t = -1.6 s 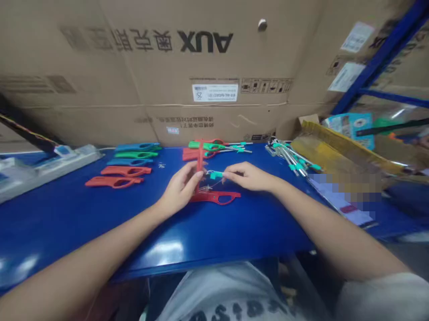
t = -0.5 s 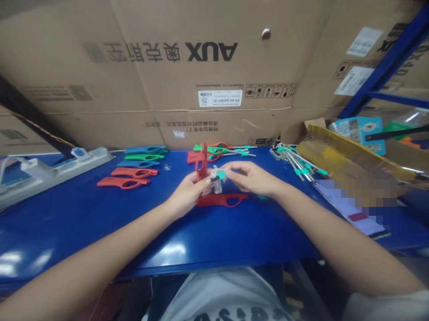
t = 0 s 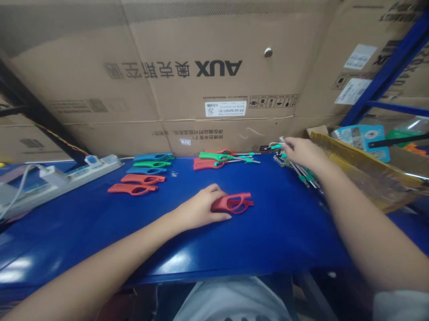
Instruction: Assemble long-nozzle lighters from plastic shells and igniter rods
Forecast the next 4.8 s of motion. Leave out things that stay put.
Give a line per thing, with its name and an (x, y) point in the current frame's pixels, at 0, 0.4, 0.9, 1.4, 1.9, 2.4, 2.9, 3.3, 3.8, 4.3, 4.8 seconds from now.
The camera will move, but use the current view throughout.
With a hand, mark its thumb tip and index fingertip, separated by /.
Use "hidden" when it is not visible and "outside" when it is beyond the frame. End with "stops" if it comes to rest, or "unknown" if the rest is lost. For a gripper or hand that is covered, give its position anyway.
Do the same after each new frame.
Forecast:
red lighter shell half: (229, 202) (204, 207) (151, 160) (151, 161) stops
red lighter shell half: (231, 208) (206, 210) (151, 162) stops
green lighter shell half: (214, 156) (214, 156) (213, 156) (206, 174) (225, 203) (228, 207) (222, 194) (221, 189) (199, 175) (206, 182) (207, 181)
metal igniter rod with green fittings: (290, 149) (298, 157) hidden hidden hidden hidden hidden hidden hidden hidden hidden
metal igniter rod with green fittings: (245, 159) (245, 159) hidden hidden hidden hidden hidden hidden (236, 190) (238, 184) (241, 185)
left hand: (231, 217)/(230, 203) (190, 216)/(203, 209) (146, 166)/(151, 162) (168, 168)/(171, 161) (220, 207)/(224, 200) (225, 215)/(227, 203) (223, 206)/(224, 191) (222, 198)/(223, 189) (209, 179)/(209, 177) (215, 194)/(206, 192) (220, 178)/(222, 178)
right hand: (280, 147)/(281, 149) (291, 160)/(293, 158) (219, 164)/(222, 156) (219, 182)/(218, 173) (234, 210)/(232, 200) (231, 217)/(234, 207) (228, 201)/(228, 192) (229, 190)/(228, 193) (232, 190)/(233, 196) (232, 186)/(238, 193) (237, 186)/(241, 192)

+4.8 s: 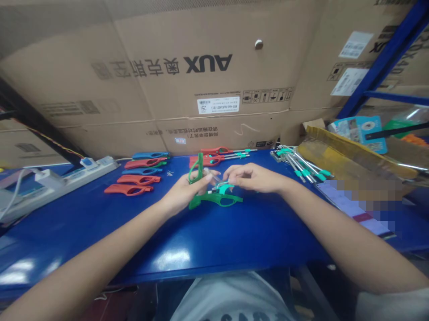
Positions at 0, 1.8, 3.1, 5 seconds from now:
green lighter shell half: (197, 180) (147, 169) (136, 169) (136, 169)
green lighter shell half: (220, 199) (148, 170) (139, 171) (139, 171)
red lighter shell half: (208, 162) (210, 194) (219, 194) (193, 171)
left hand: (213, 176)/(217, 176) (139, 167)/(143, 163) (221, 198)/(220, 192) (205, 185)/(200, 182)
right hand: (229, 183)/(235, 189) (223, 203)/(222, 192) (225, 204)/(236, 190) (249, 156)/(253, 161)

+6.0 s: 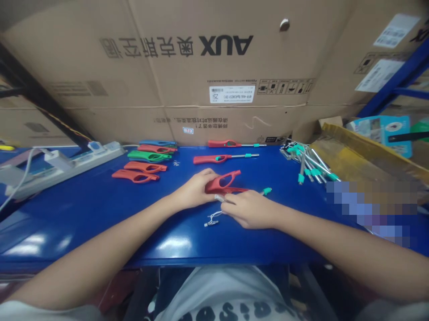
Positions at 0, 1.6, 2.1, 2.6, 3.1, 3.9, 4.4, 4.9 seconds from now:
red lighter shell half: (221, 182) hidden (146, 161) stops
red lighter shell half: (228, 190) hidden (147, 163) (143, 162) stops
red lighter shell half: (210, 160) (206, 159) (212, 183) (220, 201) (229, 198) (229, 192) (220, 159) (218, 174)
metal igniter rod with green fittings: (245, 155) hidden hidden hidden hidden hidden (246, 179) (246, 172)
right hand: (229, 214)/(226, 213) (215, 165)/(216, 159) (226, 190)/(226, 180) (238, 207)/(235, 195) (238, 210)/(239, 198) (237, 205)/(238, 189) (241, 179)/(243, 179) (238, 174)/(239, 176)

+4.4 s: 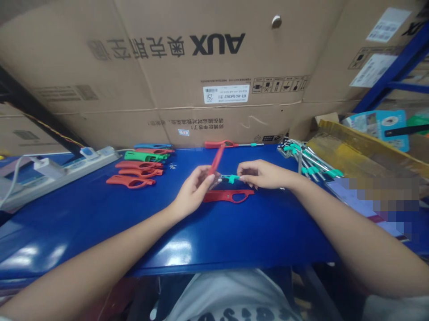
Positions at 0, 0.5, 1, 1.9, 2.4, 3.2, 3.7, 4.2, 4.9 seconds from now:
red lighter shell half: (217, 160) (215, 176) (186, 148) (218, 179) (216, 188) (204, 198) (139, 172) (138, 171) (137, 165)
red lighter shell half: (227, 195) (227, 195) (227, 195) (227, 195) (227, 195) (205, 201) (139, 175) (138, 174) (137, 167)
red lighter shell half: (219, 144) (219, 144) (219, 144) (219, 144) (219, 144) (219, 144) (215, 145) (217, 149) (220, 189)
metal igniter rod with green fittings: (245, 179) (244, 173) (283, 149) (244, 177) (245, 172) (310, 147) hidden hidden hidden
left hand: (214, 175)/(215, 171) (221, 187)/(215, 186) (204, 163)/(199, 163) (226, 197)/(222, 177) (216, 198)/(217, 190) (188, 206)/(197, 204) (135, 176)/(140, 169) (136, 176)/(134, 168) (224, 196)/(225, 188)
right hand: (239, 180)/(241, 180) (236, 175)/(237, 177) (255, 146)/(260, 151) (236, 177)/(236, 181) (236, 173)/(244, 179) (304, 146)/(309, 140) (226, 155)/(223, 142) (223, 156)/(223, 149) (225, 203)/(228, 186)

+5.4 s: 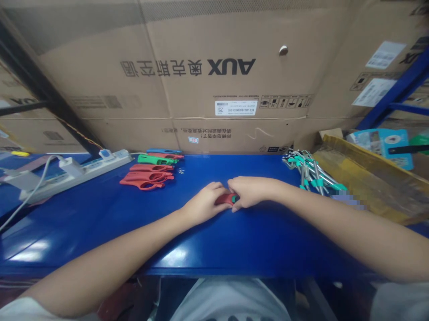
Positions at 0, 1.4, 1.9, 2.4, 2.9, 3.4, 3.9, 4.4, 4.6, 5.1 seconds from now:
red lighter shell half: (227, 199) (217, 173) (218, 177) (210, 171) (214, 171) (227, 193) (223, 200) (180, 170) (161, 149) (165, 151)
red lighter shell half: hidden (230, 197) (230, 197) (230, 197) (230, 197) (231, 198) (227, 204) (184, 173) (162, 153) (165, 153)
metal igniter rod with green fittings: hidden (246, 181) (250, 179) (263, 168) (242, 182) (255, 171) (302, 155) hidden hidden hidden
left hand: (232, 207)/(233, 197) (221, 179)/(220, 174) (228, 199)/(220, 185) (214, 188)/(210, 180) (232, 185)/(227, 185) (228, 207)/(223, 199) (211, 207)/(223, 198) (172, 181)/(184, 168) (158, 158)/(164, 149) (163, 154)/(169, 147)
right hand: (234, 213)/(236, 199) (239, 183)/(239, 188) (241, 180)/(242, 185) (253, 169)/(258, 173) (229, 183)/(234, 185) (246, 177)/(253, 168) (299, 150)/(304, 153) unknown

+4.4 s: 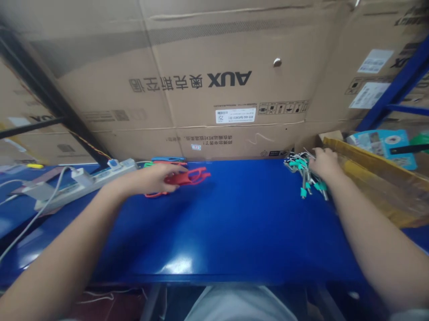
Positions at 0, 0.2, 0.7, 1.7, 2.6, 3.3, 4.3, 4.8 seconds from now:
red lighter shell half: (184, 177) (166, 157) stops
red lighter shell half: (188, 179) (166, 160) stops
red lighter shell: hidden (156, 176) (156, 176) (159, 180) (161, 182) (189, 175) (232, 198) (232, 198)
left hand: (176, 187)/(187, 174) (163, 166)/(168, 156) (167, 161)/(173, 154) (148, 189)/(154, 183) (163, 190)/(158, 190) (190, 181)/(187, 185) (226, 205)/(226, 194) (227, 204)/(227, 193)

